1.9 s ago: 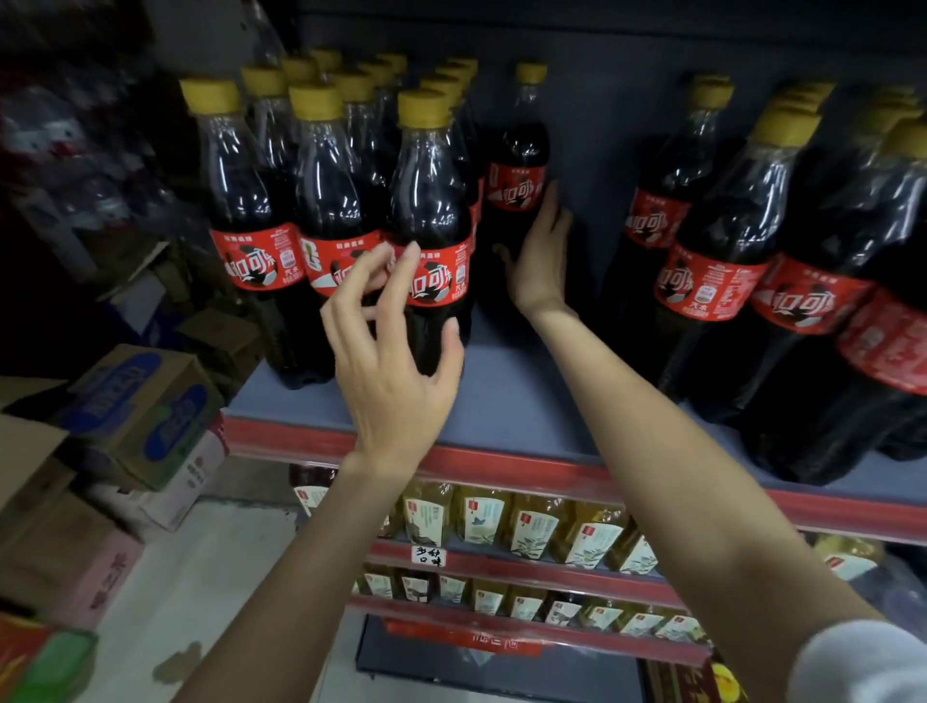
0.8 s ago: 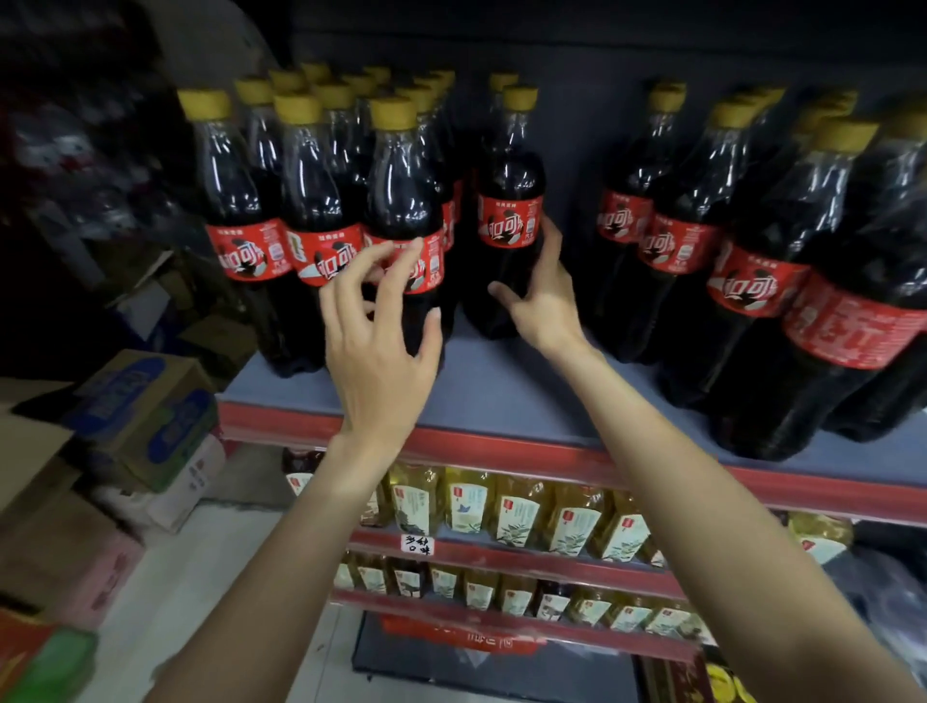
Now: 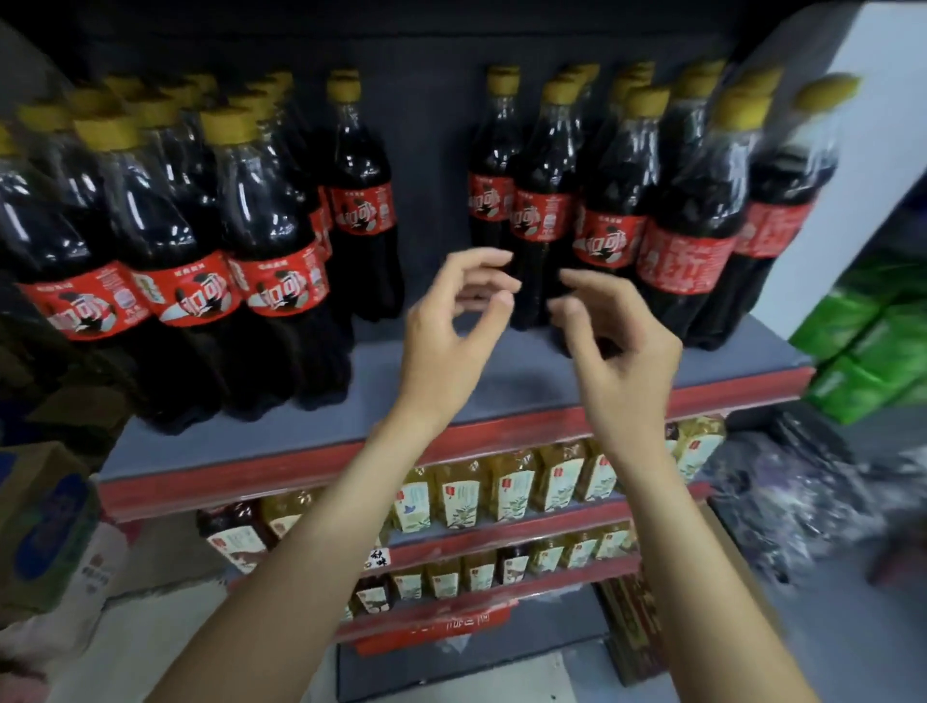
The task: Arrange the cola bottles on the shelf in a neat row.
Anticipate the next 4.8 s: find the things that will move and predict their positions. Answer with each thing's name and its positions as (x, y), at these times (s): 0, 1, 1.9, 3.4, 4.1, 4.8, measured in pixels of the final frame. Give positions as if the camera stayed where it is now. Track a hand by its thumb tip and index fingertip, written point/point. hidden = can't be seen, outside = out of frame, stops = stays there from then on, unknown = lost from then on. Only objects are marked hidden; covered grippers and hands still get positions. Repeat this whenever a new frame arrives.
cola bottle with yellow cap: (684, 258) (552, 272) (368, 233) hidden hidden hidden
cola bottle with yellow cap: (608, 235) (608, 235) (608, 235) (378, 269) stops
left hand: (506, 292)/(507, 258) (561, 306)/(528, 246) (313, 326)/(291, 284) (385, 338)/(336, 280) (494, 263)/(473, 211) (490, 252)/(451, 170)
right hand: (573, 296)/(566, 273) (553, 336)/(579, 248) (357, 296)/(401, 217) (376, 332)/(414, 229) (551, 282)/(574, 226) (522, 288)/(511, 238)

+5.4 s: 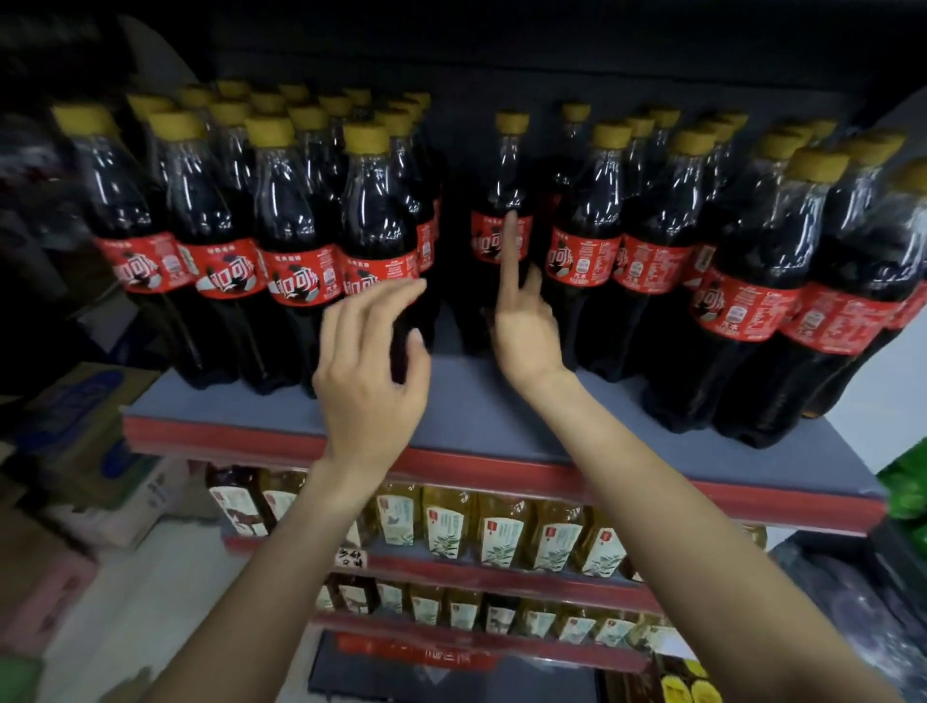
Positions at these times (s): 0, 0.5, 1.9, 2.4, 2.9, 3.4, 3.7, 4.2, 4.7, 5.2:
cola bottle with yellow cap: (501, 236) (467, 203) hidden hidden hidden hidden hidden hidden hidden hidden
cola bottle with yellow cap: (582, 258) (582, 258) (478, 232) (467, 227) (468, 226) (468, 226) (468, 226) hidden hidden hidden
cola bottle with yellow cap: (650, 265) (650, 265) (650, 265) (650, 265) (650, 265) (636, 264) (546, 262) (466, 253) stops
left hand: (407, 321)/(406, 276) (405, 309)/(350, 232) (458, 264)/(447, 239) (461, 243)/(442, 231) (525, 266)/(537, 247) (590, 291)/(595, 271) (512, 323)/(507, 281) (463, 331)/(440, 288) (456, 350)/(446, 294) (400, 338)/(358, 273)
right hand: (503, 311)/(508, 223) (488, 261)/(475, 191) (491, 309)/(510, 231) (463, 293)/(505, 220) (600, 331)/(596, 297) (597, 343)/(662, 290) (547, 350)/(582, 274) (485, 332)/(502, 256) (536, 321)/(545, 273) (568, 292)/(640, 235)

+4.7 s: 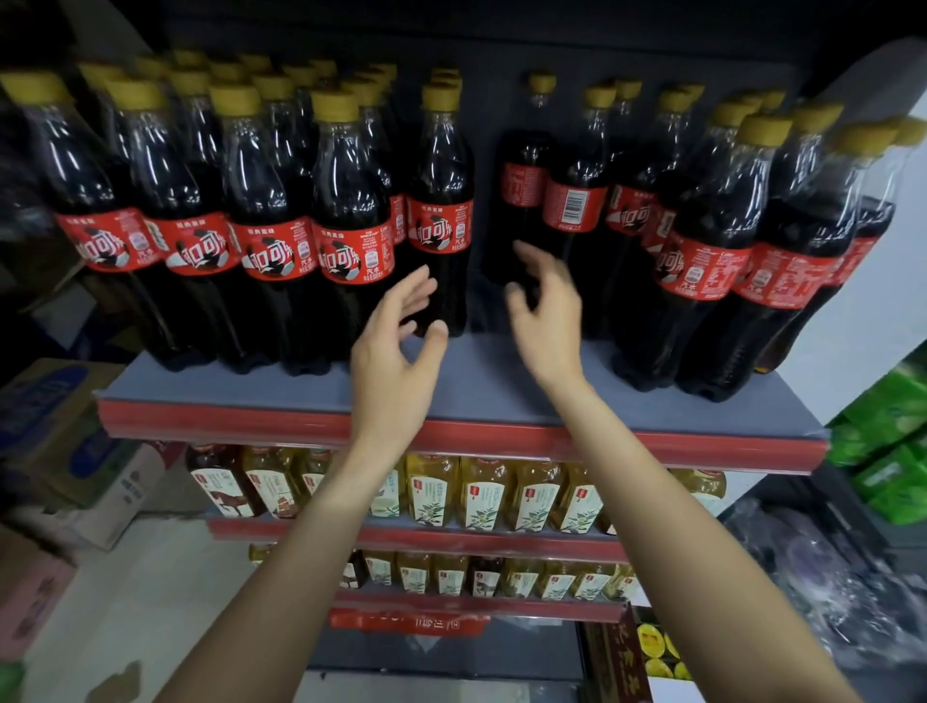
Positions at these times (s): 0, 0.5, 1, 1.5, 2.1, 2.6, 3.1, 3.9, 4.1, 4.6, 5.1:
cola bottle with yellow cap: (574, 206) (570, 203) (502, 243) (485, 250) (430, 256) stops
cola bottle with yellow cap: (523, 184) (523, 184) (523, 184) (523, 184) (523, 184) (522, 183) (513, 187) (511, 183) (500, 184) stops
left hand: (437, 319)/(425, 264) (381, 310)/(336, 245) (374, 318)/(337, 251) (372, 318)/(340, 253) (370, 319)/(335, 252) (454, 323)/(410, 243) (450, 321)/(408, 241) (449, 321)/(409, 244) (450, 320)/(410, 245) (448, 320)/(409, 245) (612, 301)/(611, 260)
right hand: (513, 291)/(520, 244) (543, 264)/(610, 206) (458, 304)/(543, 232) (450, 335)/(497, 293) (388, 337)/(466, 261) (512, 265)/(546, 209) (495, 247)/(548, 179) (485, 247)/(545, 179) (470, 238)/(536, 175) (490, 254)/(524, 180) (676, 360)/(687, 319)

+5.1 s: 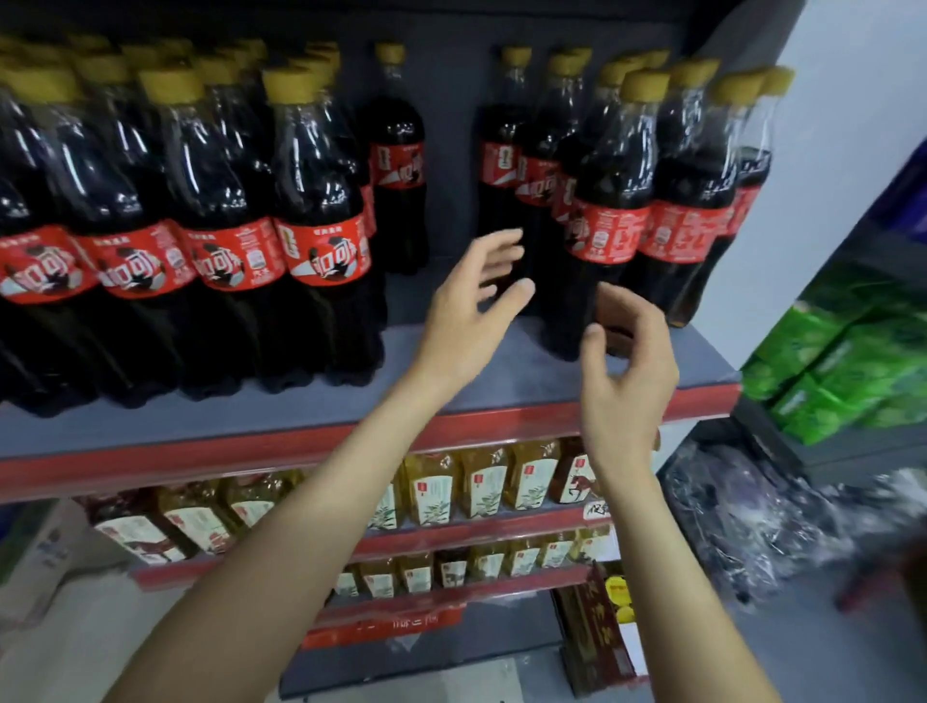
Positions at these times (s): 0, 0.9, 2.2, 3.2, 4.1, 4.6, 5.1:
cola bottle with yellow cap: (605, 232) (437, 196) (425, 182) hidden hidden hidden hidden
cola bottle with yellow cap: (566, 200) (566, 200) (584, 204) (431, 209) (419, 210) (419, 210) hidden
cola bottle with yellow cap: (537, 180) (537, 180) (537, 180) (537, 180) (537, 180) (541, 190) (453, 248)
left hand: (527, 276)/(521, 233) (368, 293)/(356, 219) (604, 257)/(545, 194) (437, 284)/(390, 203) (507, 238)/(512, 183) (536, 190)/(512, 158) (465, 284)/(403, 210)
right hand: (596, 327)/(601, 285) (433, 267)/(477, 171) (689, 300)/(707, 259) (457, 248)/(449, 189) (525, 256)/(537, 199) (534, 266)/(576, 185) (486, 320)/(501, 225)

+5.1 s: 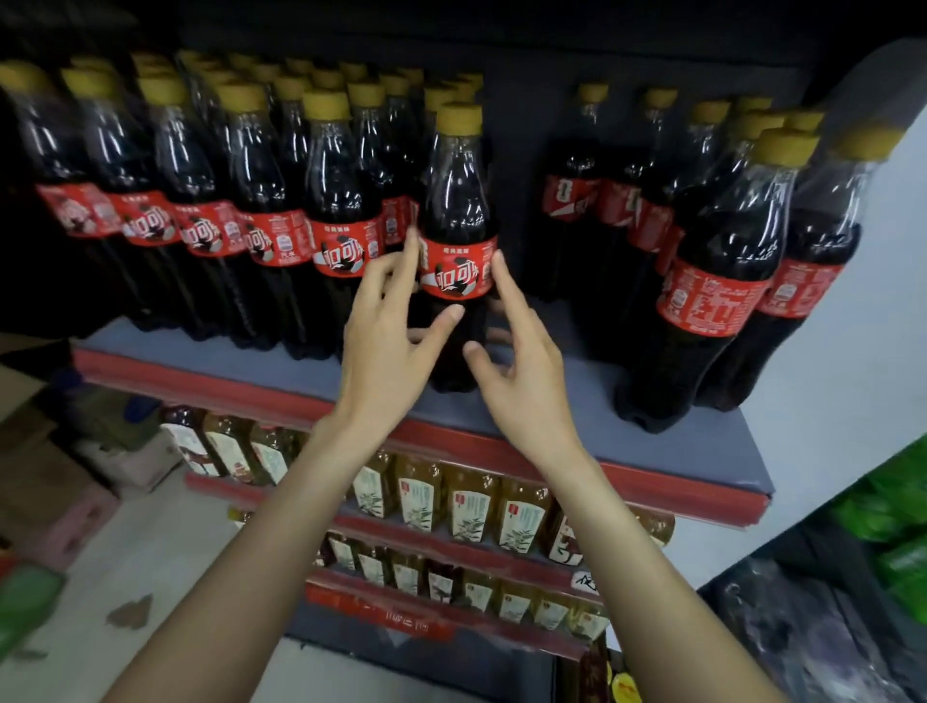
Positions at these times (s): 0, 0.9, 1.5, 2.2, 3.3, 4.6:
cola bottle with yellow cap: (708, 300) (708, 300) (708, 300) (708, 300) (606, 275) (520, 209)
cola bottle with yellow cap: (456, 267) (421, 258) stops
cola bottle with yellow cap: (571, 197) (571, 197) (560, 194) (513, 190) (529, 195) hidden
cola bottle with yellow cap: (672, 249) (672, 249) (672, 249) (672, 249) (672, 249) (695, 256)
left hand: (453, 302)/(407, 222) (431, 318)/(381, 236) (433, 314)/(388, 233) (435, 315)/(387, 233) (575, 338)/(592, 293) (690, 309)/(653, 228)
right hand: (472, 342)/(501, 254) (511, 295)/(519, 242) (547, 268)/(589, 210) (508, 258)/(542, 185) (559, 334)/(617, 277) (764, 355)/(779, 318)

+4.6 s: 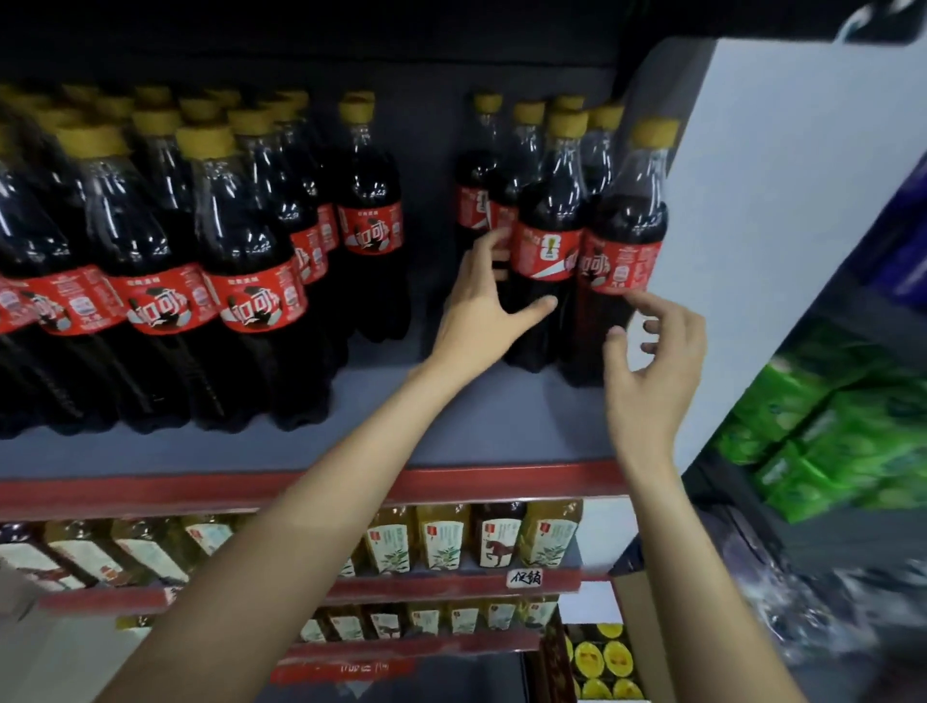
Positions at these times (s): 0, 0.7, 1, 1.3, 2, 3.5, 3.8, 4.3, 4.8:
cola bottle with yellow cap: (617, 264) (617, 264) (617, 264) (617, 264) (589, 272) (341, 297) stops
cola bottle with yellow cap: (546, 251) (433, 272) (375, 256) (363, 255) (380, 252) stops
left hand: (553, 301)/(506, 228) (433, 333)/(388, 241) (380, 327)/(344, 267) (381, 322)/(343, 275) (548, 301)/(547, 260) (511, 287)/(472, 218) (541, 280)/(483, 202) (481, 257)/(460, 197) (486, 253)/(442, 186)
right hand: (620, 333)/(625, 298) (443, 351)/(462, 244) (388, 331)/(407, 233) (382, 328)/(401, 232) (539, 320)/(611, 241) (567, 306)/(577, 259) (573, 298)/(574, 252) (532, 297)/(532, 238) (534, 295)/(528, 242)

